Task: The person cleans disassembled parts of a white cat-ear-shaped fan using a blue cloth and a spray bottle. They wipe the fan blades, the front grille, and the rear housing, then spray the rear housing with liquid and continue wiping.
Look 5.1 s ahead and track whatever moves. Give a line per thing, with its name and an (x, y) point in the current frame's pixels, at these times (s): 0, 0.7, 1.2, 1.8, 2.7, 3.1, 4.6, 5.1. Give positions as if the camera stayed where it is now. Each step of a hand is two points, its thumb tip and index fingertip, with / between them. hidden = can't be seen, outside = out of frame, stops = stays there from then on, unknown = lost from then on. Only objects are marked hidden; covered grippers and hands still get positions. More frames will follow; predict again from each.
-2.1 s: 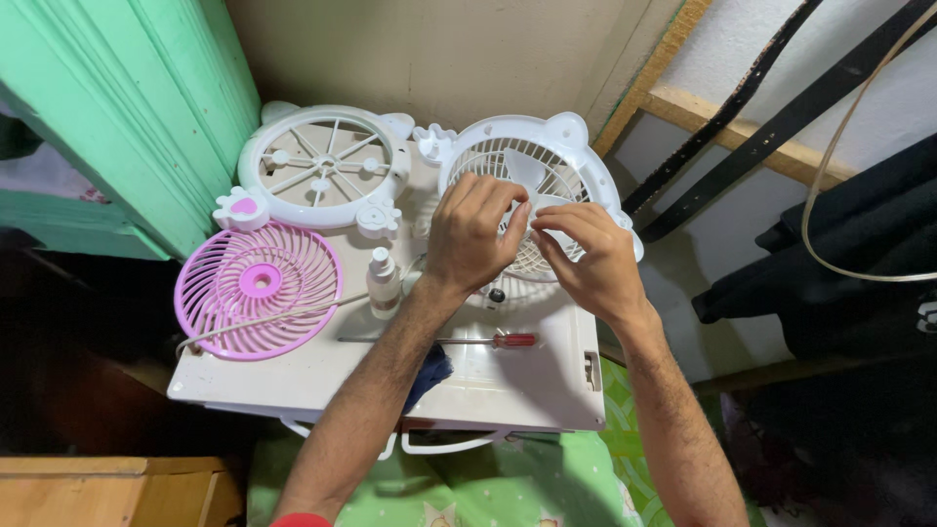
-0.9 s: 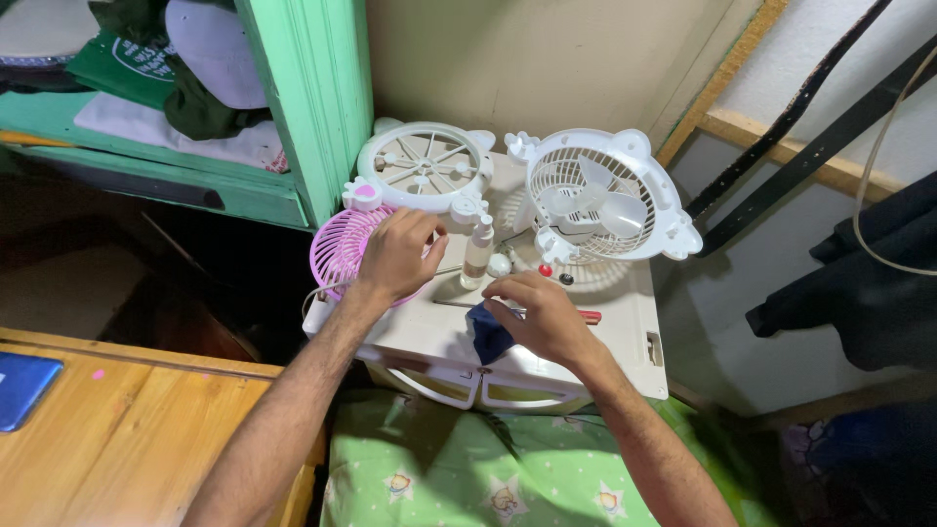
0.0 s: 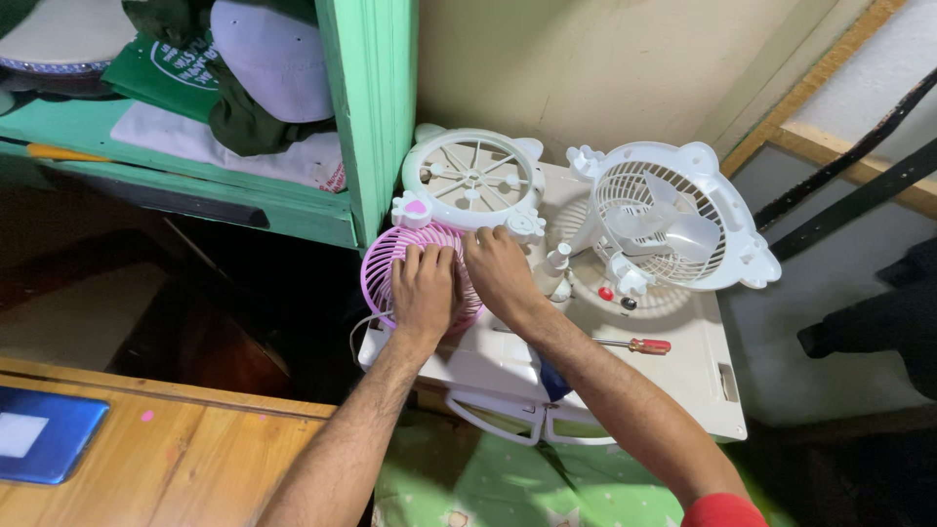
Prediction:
white spoked cat-ear fan frame: (473, 179) (469, 175) (473, 161) (493, 86) (604, 76) (517, 164) (489, 221) (504, 224)
small clear spray bottle: (550, 269) (550, 269) (550, 269) (550, 269) (550, 269) hidden (589, 303) (606, 282)
left hand: (448, 270)/(449, 258) (436, 269)/(438, 259) (433, 273)/(437, 261) (454, 262)/(449, 263) (502, 264)/(488, 257) (496, 299)/(513, 281) (469, 332)/(479, 320) (476, 336)/(485, 320)
right hand: (480, 260)/(477, 246) (464, 236)/(460, 209) (471, 216)/(468, 198) (497, 169)/(502, 134) (727, 200)/(724, 157) (643, 260)/(618, 227) (598, 273)/(578, 326) (625, 250)/(593, 302)

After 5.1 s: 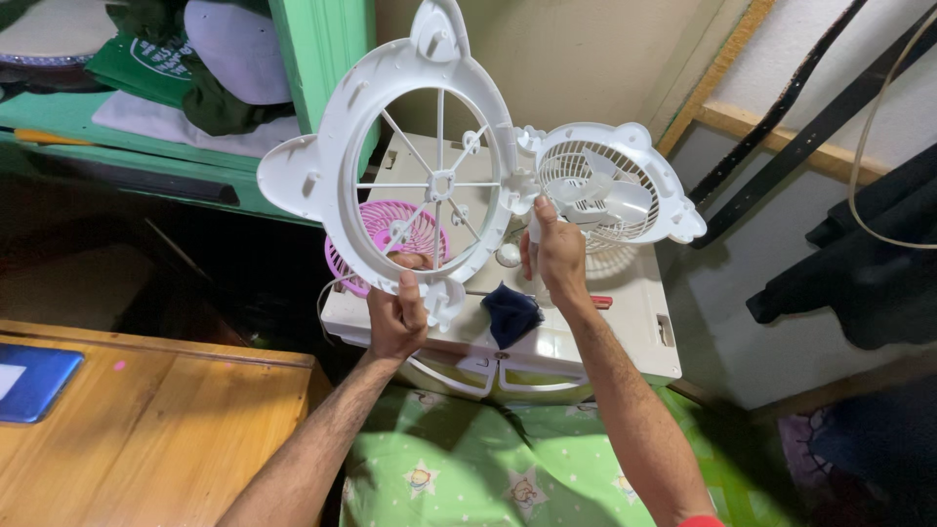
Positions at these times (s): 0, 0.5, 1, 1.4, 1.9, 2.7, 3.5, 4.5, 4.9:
white spoked cat-ear fan frame: (441, 184) (447, 188) (462, 202) (450, 208) (425, 202) (414, 189) (400, 180) (408, 185) (417, 189)
small clear spray bottle: (536, 234) (561, 227) hidden hidden hidden hidden hidden (490, 237) (485, 245)
left hand: (410, 274)/(423, 266) (416, 278)/(430, 269) (420, 288)/(439, 284) (409, 288)/(420, 281) (390, 274)/(391, 260) (394, 280)/(379, 251) (379, 287)/(384, 257) (390, 289)/(388, 257) (397, 290)/(399, 263)
right hand: (543, 199)/(523, 250) (570, 189)/(549, 242) (571, 135)/(551, 200) (543, 115)/(521, 180) (476, 126)/(463, 188) (413, 203)/(419, 255) (422, 267)/(438, 309) (483, 249)/(490, 222) (471, 254)/(488, 226)

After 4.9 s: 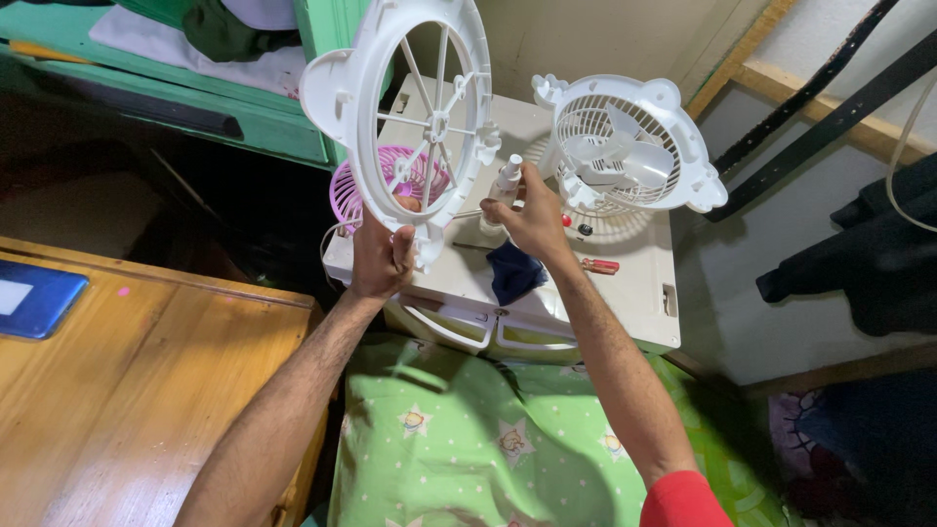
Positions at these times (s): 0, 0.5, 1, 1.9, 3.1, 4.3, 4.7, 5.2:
white spoked cat-ear fan frame: (435, 126) (436, 129) (447, 122) (499, 147) (483, 153) (497, 171) (504, 170) (505, 175)
dark blue cloth: (514, 272) (514, 272) (532, 280) (530, 283) (511, 299) (527, 293) (537, 294) (564, 267)
left hand: (408, 231)/(411, 205) (414, 232)/(414, 209) (430, 236)/(430, 218) (463, 272)/(474, 245) (434, 264)/(452, 240) (438, 277)/(472, 264) (438, 278)/(468, 261) (426, 267)/(469, 271)
right hand: (484, 204)/(504, 176) (501, 216)/(523, 188) (519, 288)/(523, 269) (500, 301)/(495, 281) (485, 335)/(486, 307) (536, 301)/(516, 280) (537, 315)/(516, 285) (553, 276)/(554, 256)

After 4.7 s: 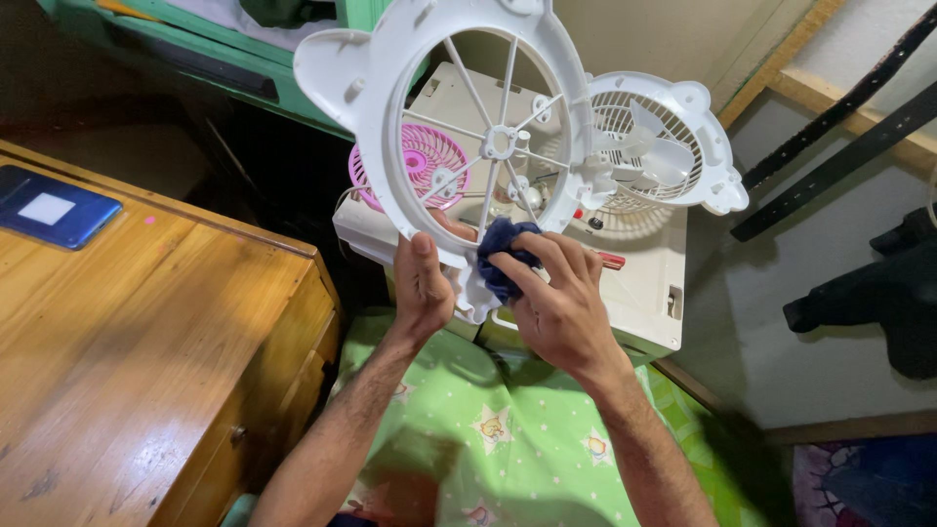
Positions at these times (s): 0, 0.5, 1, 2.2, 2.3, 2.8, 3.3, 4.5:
white spoked cat-ear fan frame: (499, 142) (500, 147) (487, 144) (471, 122) (463, 124) (431, 110) (486, 132) (493, 160)
dark blue cloth: (507, 255) (538, 239) (526, 239) (481, 273) (481, 274) (487, 272) (496, 247) (559, 204)
left hand: (420, 239)/(457, 233) (411, 228)/(457, 243) (402, 229)/(448, 241) (410, 222)/(444, 225) (403, 223)/(438, 224) (369, 213)/(408, 211) (441, 254)/(467, 243) (411, 253)/(450, 259)
right hand: (521, 295)/(501, 260) (545, 262)/(547, 239) (528, 271)/(527, 248) (499, 300)/(473, 283) (497, 304)/(471, 287) (508, 301)/(494, 281) (494, 255)/(495, 236) (548, 232)/(556, 216)

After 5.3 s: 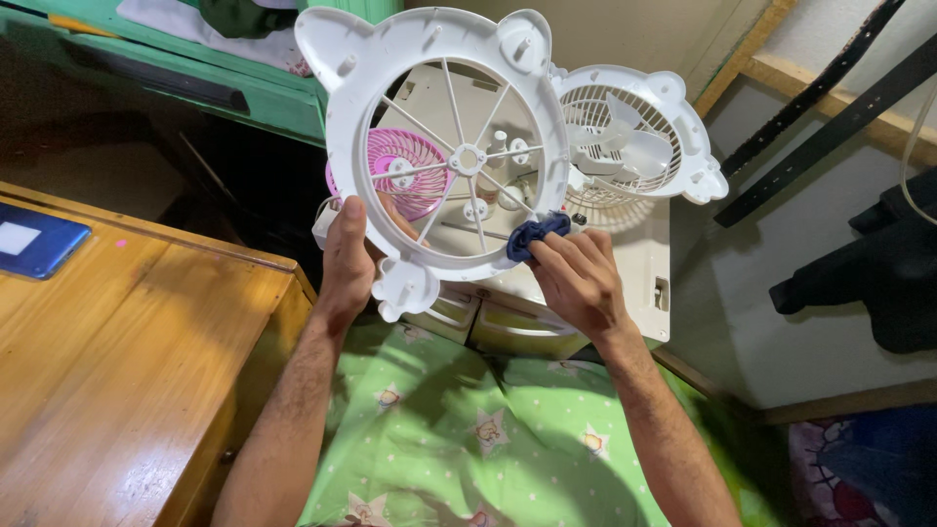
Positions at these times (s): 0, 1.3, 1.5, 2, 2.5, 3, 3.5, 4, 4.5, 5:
white spoked cat-ear fan frame: (467, 160) outside outside outside outside outside outside outside outside outside
dark blue cloth: (534, 237) (492, 109) (495, 79) (468, 49) (466, 33) (517, 21) (474, 44) (474, 65) outside outside
left hand: (351, 200)/(398, 216) (447, 98)/(449, 76) (442, 64)/(449, 43) outside outside (412, 2)/outside (412, 1)/outside (414, 1)/outside (425, 5)/(441, 3) (472, 37)/outside
right hand: (532, 260)/(535, 244) (511, 126)/(502, 88) (506, 91)/(502, 68) (474, 77)/(478, 49) (471, 66)/(469, 26) (534, 29)/outside (471, 67)/(472, 54) (479, 85)/(475, 79) outside (503, 17)/outside

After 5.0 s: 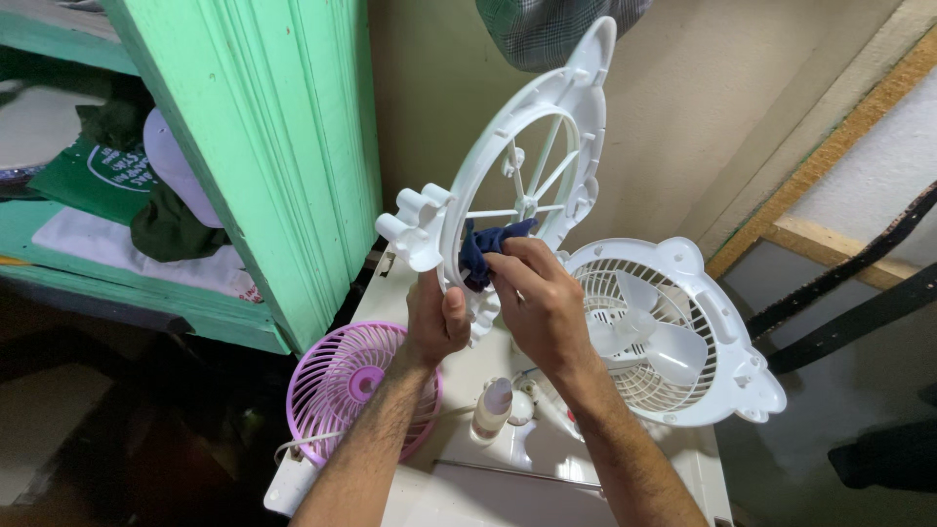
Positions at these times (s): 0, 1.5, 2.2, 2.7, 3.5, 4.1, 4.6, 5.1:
white spoked cat-ear fan frame: (524, 202) (462, 175) (458, 176) (463, 171) (481, 164) (490, 165) (495, 174) (484, 181)
dark blue cloth: (488, 249) (488, 263) (497, 262) (515, 248) (475, 249) (532, 244) (555, 244) (562, 229)
left hand: (459, 293)/(442, 239) (385, 255)/(409, 238) (358, 240)/(397, 230) (355, 241)/(401, 201) (448, 255)/(441, 216) (439, 249)/(436, 211) (426, 248)/(428, 211) (392, 233)/(419, 200)
right hand: (494, 273)/(489, 257) (508, 284)/(495, 269) (516, 283)/(505, 267) (544, 271)/(525, 254) (495, 286)/(486, 261) (547, 270)/(541, 248) (564, 264)/(557, 249) (560, 250)/(562, 231)

